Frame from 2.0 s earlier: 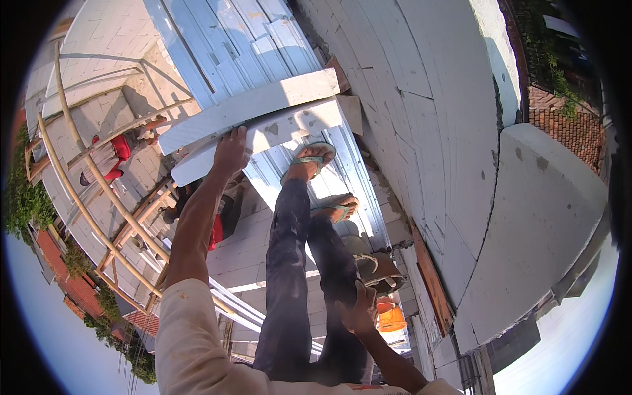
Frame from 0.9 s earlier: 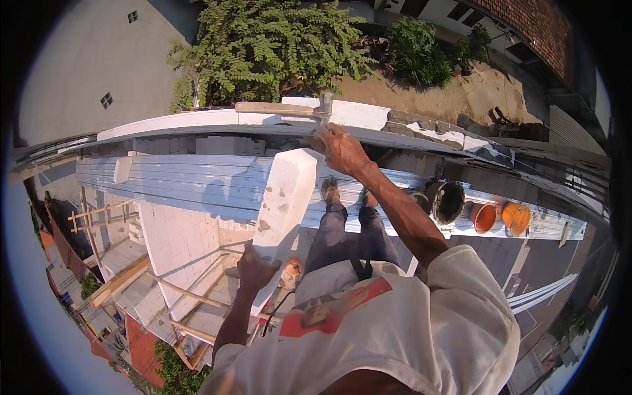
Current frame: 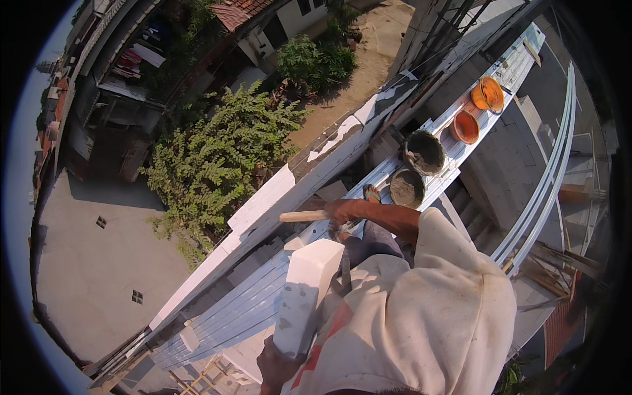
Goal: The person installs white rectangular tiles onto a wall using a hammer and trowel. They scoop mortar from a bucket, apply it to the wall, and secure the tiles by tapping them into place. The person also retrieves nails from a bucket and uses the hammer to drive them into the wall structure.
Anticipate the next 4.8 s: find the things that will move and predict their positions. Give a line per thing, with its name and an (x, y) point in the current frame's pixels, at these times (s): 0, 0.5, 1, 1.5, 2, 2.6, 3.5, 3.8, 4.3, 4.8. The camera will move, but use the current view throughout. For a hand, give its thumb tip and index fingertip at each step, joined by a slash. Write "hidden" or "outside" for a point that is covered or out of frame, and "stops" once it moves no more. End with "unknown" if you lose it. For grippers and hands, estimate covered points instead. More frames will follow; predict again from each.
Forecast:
white concrete block: (306, 294) (225, 228) (285, 104) (345, 102) (368, 102) (372, 100) (371, 96) (372, 95) (374, 96) (377, 92)
wooden-handled claw hammer: (321, 215) (423, 214) (422, 241) (430, 246) (427, 240) (430, 229) (413, 176) (397, 161) (396, 162) (394, 155)
left hand: (301, 357)/(275, 342) (218, 335)/(168, 281) (265, 140)/(243, 104) (340, 127)/(314, 95) (365, 121)/(339, 94) (368, 120)/(340, 93) (369, 118)/(345, 89) (368, 119)/(345, 91) (368, 119)/(346, 90) (367, 114)/(347, 86)
right hand: (333, 224)/(331, 214) (423, 224)/(425, 220) (421, 249)/(424, 250) (428, 258)/(432, 259) (423, 248)/(430, 247) (425, 236)/(433, 237) (409, 183)/(413, 194) (395, 168)/(397, 178) (393, 168)/(398, 174) (391, 159)/(397, 176)

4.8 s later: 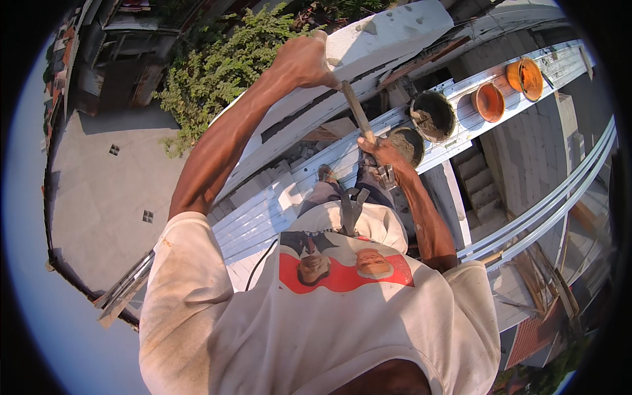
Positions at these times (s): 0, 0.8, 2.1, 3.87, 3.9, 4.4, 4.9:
white concrete block: (355, 54) (354, 55) (325, 79) stops
wooden-handled claw hammer: (366, 130) (370, 130) (372, 178) (460, 50) (462, 50) (468, 65) (373, 90)
left hand: (333, 83)/(316, 46) (340, 88)/(316, 49) (370, 214)/(367, 192) (367, 63)/(358, 27) (368, 63)/(358, 27) (365, 53)/(359, 27) (286, 146)/(258, 136)
right hand: (359, 136)/(367, 152) (363, 143)/(372, 150) (374, 171)/(371, 163) (453, 70)/(461, 52) (454, 69)/(463, 52) (453, 72)/(465, 64) (366, 99)/(375, 88)

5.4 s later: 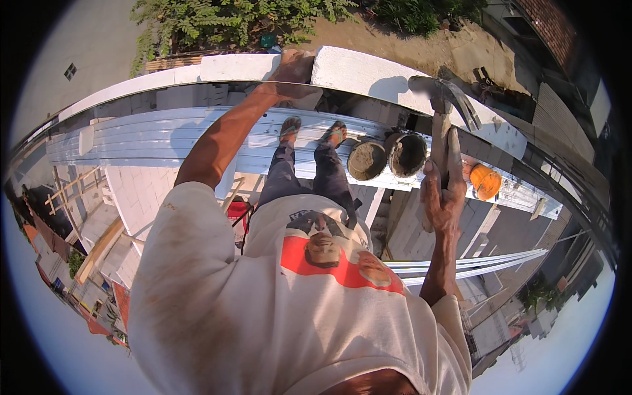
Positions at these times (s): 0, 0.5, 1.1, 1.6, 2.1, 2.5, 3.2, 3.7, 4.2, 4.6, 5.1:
wooden-handled claw hammer: (441, 138) (435, 140) (432, 139) (475, 162) (483, 162) (501, 172) (461, 147) (445, 183) (332, 230) (290, 250) (325, 202)
left hand: (321, 91)/(325, 63) (323, 83)/(321, 63) (325, 90)/(327, 58) (319, 91)/(313, 53) (313, 91)/(308, 57) (317, 92)/(312, 57) (330, 95)/(322, 52) (323, 89)/(320, 52) (307, 78)/(309, 61) (290, 120)/(286, 95) (272, 174)/(276, 143)
right hand: (430, 169)/(449, 141) (426, 168)/(444, 139) (424, 164)/(439, 136) (468, 172)/(483, 164) (470, 176)/(490, 168) (486, 181)/(497, 176) (451, 168)/(471, 153) (420, 194)/(438, 180) (324, 231)/(327, 230) (283, 247)/(281, 246) (317, 203)/(316, 203)

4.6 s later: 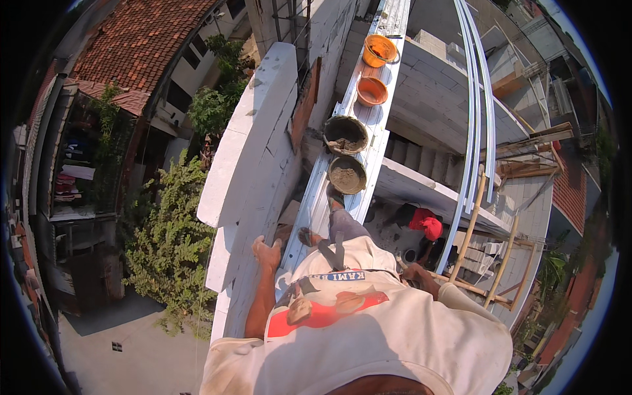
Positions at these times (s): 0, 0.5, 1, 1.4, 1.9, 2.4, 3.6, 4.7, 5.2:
wooden-handled claw hammer: (407, 269) (368, 224) (326, 212) (323, 225) stops
olive mortar bucket: (347, 175) (347, 175) (347, 175) (347, 175) (346, 177) (357, 183) (341, 176) (359, 178) (359, 178)
black mortar bucket with trowel: (346, 135) (346, 135) (346, 135) (346, 135) (346, 135) (346, 135) (346, 135) (343, 134) (318, 143)
left hand: (278, 240)/(259, 238) (318, 266)/(298, 256) (316, 262)/(299, 260) (312, 266)/(300, 264) (314, 260)/(302, 259) (313, 258)/(309, 249) (342, 279)/(318, 267) (349, 273)/(325, 262) (350, 270)/(329, 257)
right hand: (402, 274)/(402, 275) (367, 232)/(369, 233) (327, 225)/(329, 218) (327, 243)/(326, 238) (361, 189)/(359, 193) (366, 188)/(362, 190) (344, 181)/(347, 184) (358, 123)/(355, 129) (312, 155)/(318, 165)

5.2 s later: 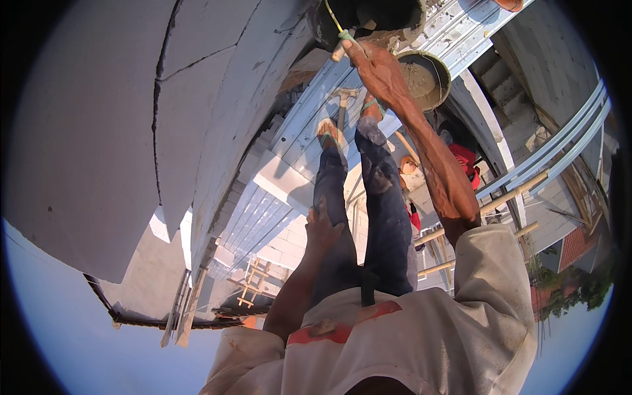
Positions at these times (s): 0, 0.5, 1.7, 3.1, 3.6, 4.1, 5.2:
black mortar bucket with trowel: (367, 20) (292, 137) (286, 181) hidden hidden hidden hidden
left hand: (340, 226)/(321, 196) (341, 228)/(325, 206) (316, 206)/(314, 183) (334, 74)/(330, 65) (441, 6)/(423, 3) unknown
right hand: (341, 47)/(351, 62) (273, 173)/(284, 172) (426, 156)/(429, 147) (480, 202)/(485, 189) (573, 158)/(576, 146) (533, 145)/(531, 152) unknown

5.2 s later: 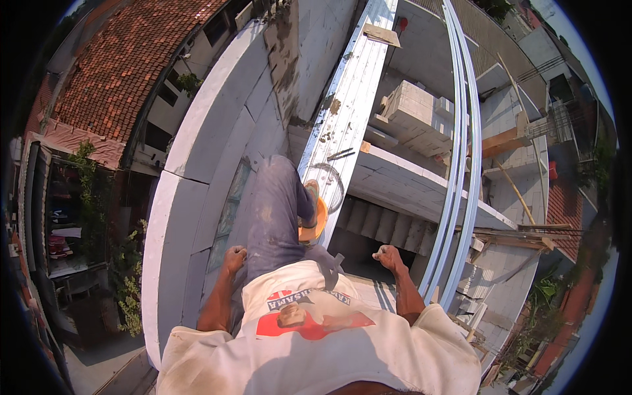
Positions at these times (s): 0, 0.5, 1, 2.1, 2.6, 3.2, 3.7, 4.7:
left hand: (245, 249)/(246, 254) (307, 208)/(291, 199) (316, 191)/(297, 176) (312, 138)/(295, 137) (312, 125)/(301, 126) (349, 48)/(338, 43) (356, 40)/(345, 41) (375, 43)/(352, 44)
right hand: (375, 256)/(382, 257) (358, 190)/(359, 189) (347, 147)/(347, 143) (375, 143)/(375, 141) (367, 158)/(368, 159) (380, 100)/(382, 100) (400, 71)/(401, 73) (391, 44)/(400, 48)

